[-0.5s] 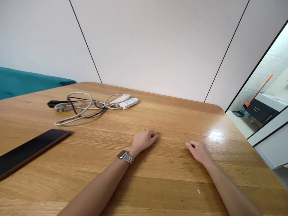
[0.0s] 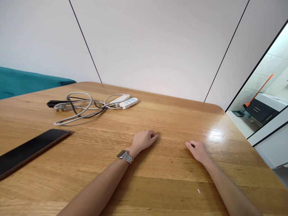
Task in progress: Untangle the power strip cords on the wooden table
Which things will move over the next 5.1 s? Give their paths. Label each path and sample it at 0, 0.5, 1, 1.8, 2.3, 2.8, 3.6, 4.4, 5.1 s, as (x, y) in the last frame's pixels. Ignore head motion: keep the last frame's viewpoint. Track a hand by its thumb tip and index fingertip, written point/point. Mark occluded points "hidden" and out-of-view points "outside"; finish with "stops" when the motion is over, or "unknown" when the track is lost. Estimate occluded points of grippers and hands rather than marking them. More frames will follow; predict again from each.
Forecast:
white power strip with grey cord: (92, 106) (92, 106) (92, 106) (92, 106) (92, 106) (92, 106) (107, 106) (176, 142) (174, 147)
white power strip with black cord: (99, 106) (99, 106) (99, 106) (99, 106) (99, 106) (99, 106) (111, 106) (169, 139) (163, 141)
left hand: (157, 135)/(151, 141) (157, 135)/(151, 141) (157, 135)/(151, 141) (157, 135)/(151, 141) (157, 135)/(151, 141) (155, 133)/(150, 137) (129, 122)/(122, 121) (167, 148)/(166, 142) (148, 174)/(152, 162)
right hand: (187, 142)/(193, 151) (187, 143)/(192, 151) (187, 142)/(192, 151) (187, 142)/(192, 151) (187, 143)/(191, 151) (187, 143)/(192, 152) (186, 142)/(192, 150) (183, 146)/(184, 136) (176, 154)/(177, 146)

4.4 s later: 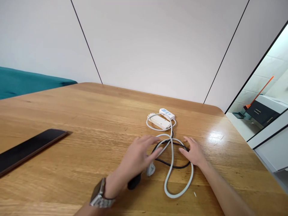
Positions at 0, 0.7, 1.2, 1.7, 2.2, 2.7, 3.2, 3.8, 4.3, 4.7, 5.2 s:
white power strip with grey cord: (171, 144) (170, 149) (164, 151) (165, 155) (167, 154) (169, 154) (168, 155) (170, 155) (175, 153) (188, 157) (195, 158)
white power strip with black cord: (164, 140) (159, 142) (162, 139) (163, 139) (165, 138) (165, 140) (163, 139) (159, 141) (167, 142) (177, 135) (182, 129)
left hand: (164, 149)/(163, 144) (144, 176)/(148, 163) (158, 159)/(159, 153) (146, 145)/(164, 150) (156, 133)/(157, 133) (159, 137)/(159, 135) (157, 121)/(158, 122) (153, 131)/(157, 129) (154, 145)/(161, 143) (179, 135)/(182, 129) (178, 120)/(173, 118)
right hand: (181, 148)/(182, 137) (174, 156)/(174, 147) (172, 164)/(164, 156) (166, 169)/(160, 166) (164, 174)/(155, 158) (158, 177)/(152, 161) (157, 179)/(156, 172) (174, 157)/(174, 150) (188, 141)/(186, 141) (213, 123)/(210, 121) (258, 118)/(262, 120)

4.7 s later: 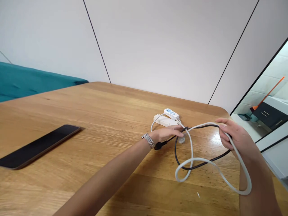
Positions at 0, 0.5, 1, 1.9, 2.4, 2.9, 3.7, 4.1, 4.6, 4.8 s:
white power strip with grey cord: (193, 157) (199, 158) (205, 139) (201, 140) (202, 139) (204, 139) (209, 142) (202, 138) (205, 142) (205, 139)
white power strip with black cord: (182, 135) (187, 129) (195, 134) (188, 133) (189, 133) (190, 135) (192, 134) (185, 131) (184, 131) (184, 134)
left hand: (183, 135)/(186, 129) (183, 120)/(178, 118) (195, 125)/(194, 128) (194, 131)/(194, 116) (196, 131)/(197, 120) (190, 124)/(197, 121) (207, 135)/(205, 138) (195, 118)/(193, 124) (197, 117)/(196, 114) (197, 117)/(195, 114)
right hand: (219, 124)/(215, 122) (267, 121)/(271, 123) (251, 120)/(255, 120) (246, 119)/(250, 118) (245, 117)/(240, 115) (238, 120)/(237, 118) (250, 119)/(241, 121) (234, 117)/(228, 117) (228, 115)/(226, 116) (230, 118)/(225, 116)

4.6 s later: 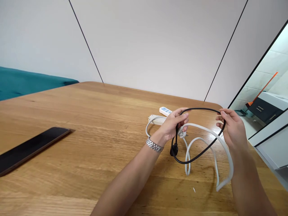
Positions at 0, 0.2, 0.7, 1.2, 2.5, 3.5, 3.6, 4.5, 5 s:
white power strip with grey cord: (198, 139) (199, 136) (200, 135) (201, 134) (200, 143) (189, 158) (188, 162) (190, 158) (189, 155)
white power strip with black cord: (178, 129) (178, 131) (178, 133) (181, 129) (168, 126) (181, 116) (182, 118) (164, 120) (164, 120)
left hand: (190, 114)/(189, 111) (190, 114)/(189, 112) (187, 113)/(184, 114) (170, 105)/(168, 105) (137, 91)/(134, 93) (185, 85)/(190, 82) (188, 92)/(193, 90) (157, 102)/(159, 103) (190, 102)/(188, 114)
right hand: (221, 111)/(220, 112) (222, 114)/(218, 111) (227, 125)/(226, 131) (240, 114)/(241, 118) (205, 130)/(204, 128) (156, 204)/(166, 177) (159, 196)/(158, 184) (204, 137)/(207, 140) (185, 133)/(185, 129)

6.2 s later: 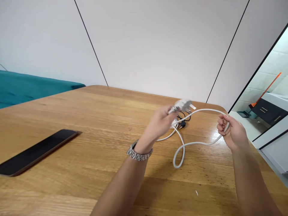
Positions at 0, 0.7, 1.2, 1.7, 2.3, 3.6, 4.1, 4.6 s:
white power strip with grey cord: (189, 143) (181, 143) (145, 155) (165, 125) (186, 135) (179, 131) (174, 130) (174, 129)
left hand: (182, 108)/(171, 117) (194, 109)/(190, 123) unknown
right hand: (222, 114)/(221, 117) (186, 142)/(189, 144) (171, 178)/(178, 173) (199, 128)/(204, 137) (207, 121)/(205, 131) (209, 122)/(210, 131) (202, 129)/(202, 126) (188, 137)/(191, 140)

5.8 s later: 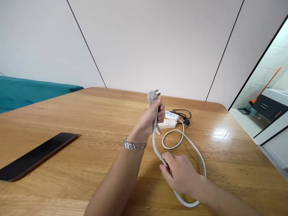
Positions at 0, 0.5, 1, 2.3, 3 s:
white power strip with grey cord: (173, 141) (135, 143) (126, 144) (148, 135) (147, 130)
right hand: (162, 167)/(161, 166) (179, 180)/(185, 169) (177, 132)/(186, 134) (157, 152)/(171, 149) (177, 124)/(181, 131)

